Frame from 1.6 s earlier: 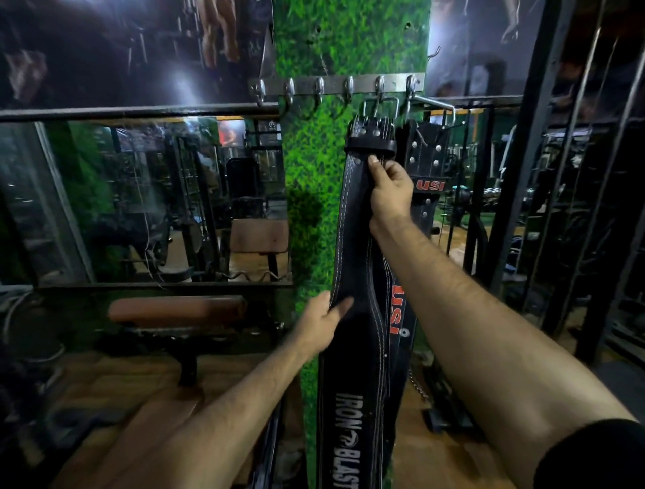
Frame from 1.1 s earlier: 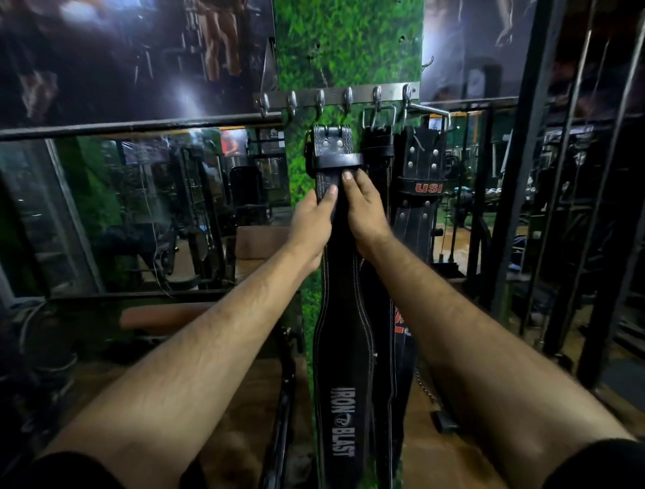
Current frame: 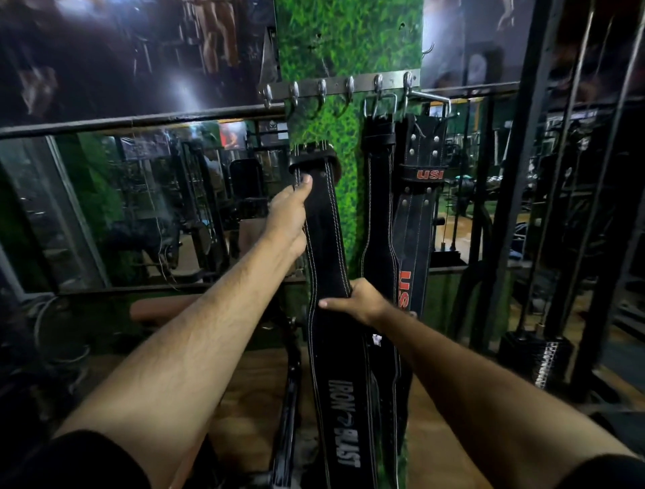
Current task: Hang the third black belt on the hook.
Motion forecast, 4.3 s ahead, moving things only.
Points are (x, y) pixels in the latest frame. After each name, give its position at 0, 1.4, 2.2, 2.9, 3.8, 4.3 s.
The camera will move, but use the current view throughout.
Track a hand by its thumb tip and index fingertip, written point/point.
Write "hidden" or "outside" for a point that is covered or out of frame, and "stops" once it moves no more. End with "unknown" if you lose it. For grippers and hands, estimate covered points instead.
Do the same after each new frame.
black Iron Blast belt: (340, 378) (378, 375) (326, 320) (356, 324) (341, 334) (355, 329)
left hand: (316, 177)/(323, 184) (320, 165)/(323, 168) (319, 113)/(325, 131) (317, 130)/(326, 146) (331, 311)/(325, 306) (341, 389)/(338, 376)
right hand: (321, 307)/(326, 303) (334, 164)/(334, 173) (338, 130)/(340, 131) (334, 144)/(333, 156) (333, 332)/(336, 325) (340, 392)/(346, 383)

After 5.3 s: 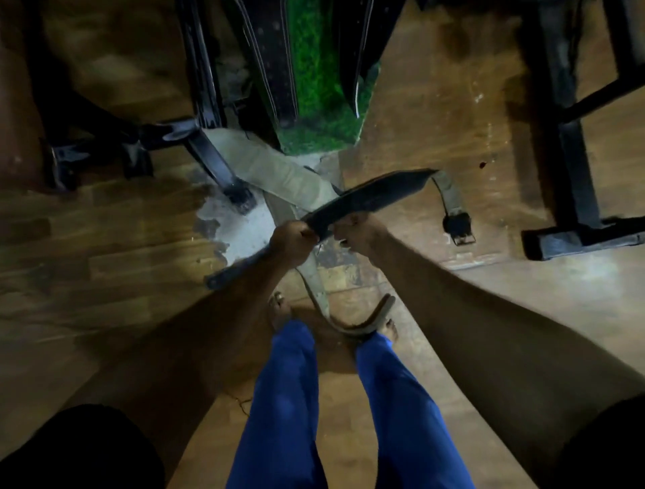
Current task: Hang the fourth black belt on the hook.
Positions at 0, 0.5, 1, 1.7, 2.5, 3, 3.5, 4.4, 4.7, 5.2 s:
black Xenstar belt with red star logo: (285, 210) (285, 210) (286, 224) (317, 250) (291, 320) (306, 290) (264, 200) outside outside hidden
right hand: (331, 229)/(336, 222) (313, 272)/(318, 268) (311, 263)/(312, 260) (313, 236)/(322, 251) (284, 278)/(282, 294) (277, 284)/(269, 289) (213, 96)/(219, 161) unknown

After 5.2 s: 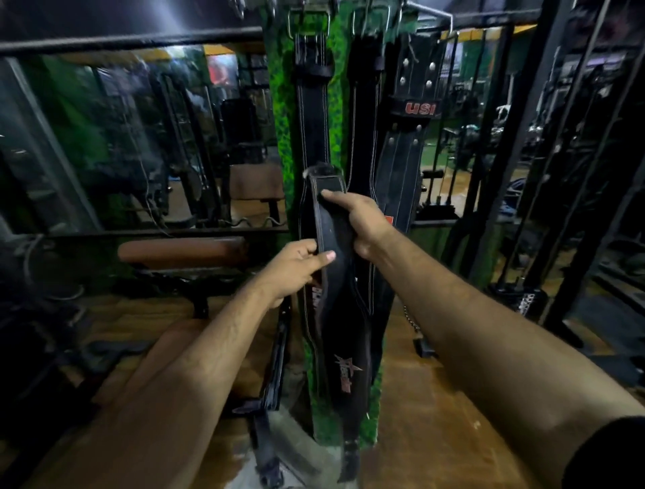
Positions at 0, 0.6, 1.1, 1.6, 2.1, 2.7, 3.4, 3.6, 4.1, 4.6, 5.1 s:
black Xenstar belt with red star logo: (343, 341) (358, 341) (323, 310) (320, 273) (329, 287) (325, 318) (325, 283) (325, 285) (327, 295) (327, 308) (330, 284)
left hand: (335, 256)/(341, 256) (336, 218)/(333, 238) (331, 175)/(326, 186) (314, 186)/(314, 187) (321, 253)/(326, 247) (312, 139)/(322, 138) (283, 87)/(281, 108) (294, 99)/(301, 104) (299, 103)/(295, 111) (318, 117)/(307, 108) (300, 49)/(310, 41)
right hand: (323, 196)/(318, 200) (327, 145)/(326, 151) (342, 61)/(336, 65) (331, 55)/(326, 61) (345, 74)/(343, 83) (317, 142)/(313, 147) (302, 210)/(310, 210) (307, 211)/(311, 218) (337, 156)/(336, 164) (327, 85)/(333, 84) (330, 67)/(333, 55)

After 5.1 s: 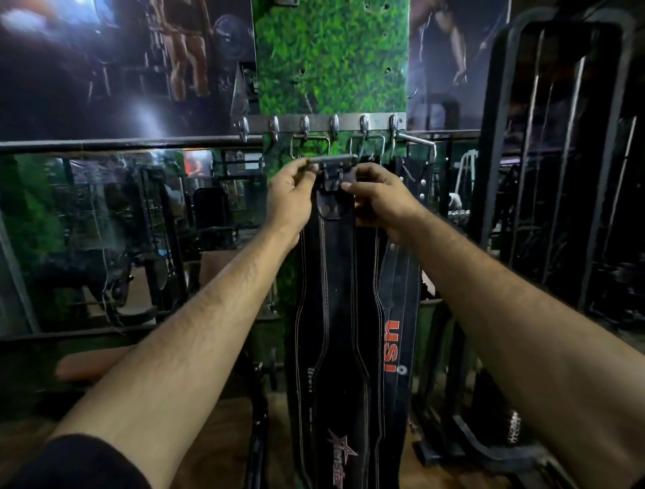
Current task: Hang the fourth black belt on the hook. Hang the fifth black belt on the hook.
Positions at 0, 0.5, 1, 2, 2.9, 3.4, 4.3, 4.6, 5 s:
black Xenstar belt with red star logo: (342, 413) (350, 366) (338, 376) (343, 386) (340, 393) (323, 351) stops
left hand: (309, 171)/(318, 165) (319, 131)/(321, 146) (326, 142)/(326, 157) (344, 315)/(344, 306) (346, 469)/(341, 481) outside outside outside outside
right hand: (341, 189)/(344, 178) (344, 141)/(348, 150) (346, 166)/(355, 164) (343, 330)/(342, 326) (345, 477)/(356, 488) outside outside outside outside

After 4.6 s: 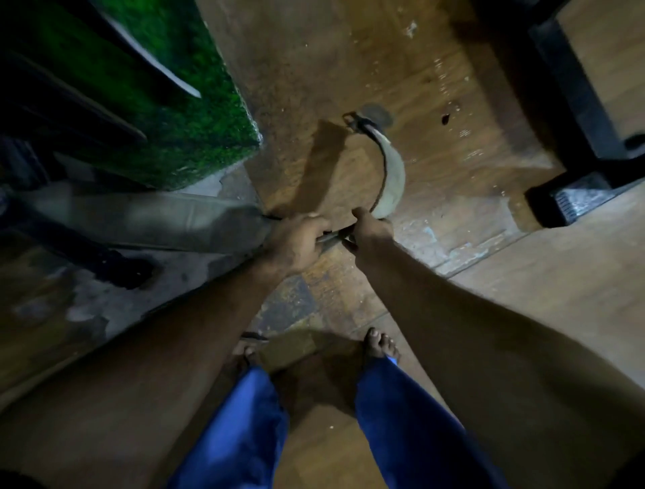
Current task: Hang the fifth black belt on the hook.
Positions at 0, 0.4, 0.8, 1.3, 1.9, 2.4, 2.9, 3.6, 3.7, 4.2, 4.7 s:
plain wide black belt: (317, 247) (316, 204) hidden hidden hidden hidden hidden hidden hidden hidden hidden
left hand: (326, 240)/(328, 232) (322, 252)/(314, 189) unknown
right hand: (351, 208)/(360, 219) (381, 106)/(367, 117) unknown

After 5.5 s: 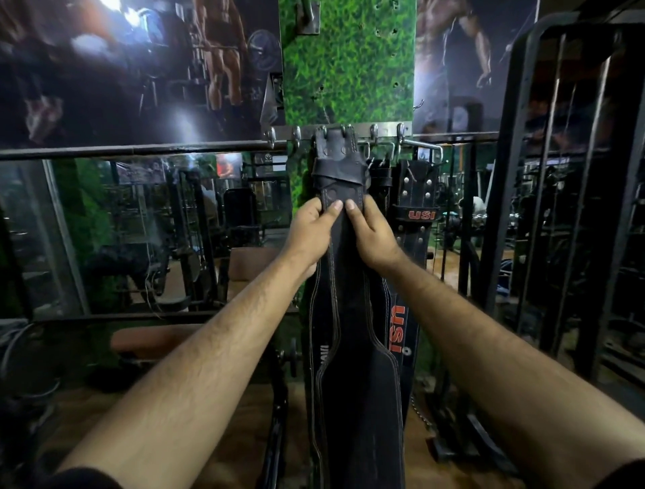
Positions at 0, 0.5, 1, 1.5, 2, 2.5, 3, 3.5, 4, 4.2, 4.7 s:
plain wide black belt: (361, 423) (329, 406) (330, 417) (335, 420) (332, 428) (297, 405) (284, 368) (307, 353) (301, 360) (282, 358) (261, 339)
left hand: (337, 203)/(343, 206) (312, 187)/(308, 198) (302, 191)/(303, 198) (288, 190)/(289, 200) (295, 187)/(292, 199) (286, 208)/(281, 215) (297, 220)/(292, 227) (286, 169)/(292, 179) (288, 186)/(282, 179) (283, 179)/(279, 171) (263, 157)/(273, 169)
right hand: (346, 204)/(343, 212) (328, 317)/(338, 320) (320, 302)/(321, 306) (322, 307)/(335, 311) (324, 263)/(330, 261) (305, 172)/(308, 186) (298, 177)/(306, 179) (301, 181)/(307, 173) (301, 190)/(311, 177) (295, 193)/(294, 194) (279, 172)/(282, 181)

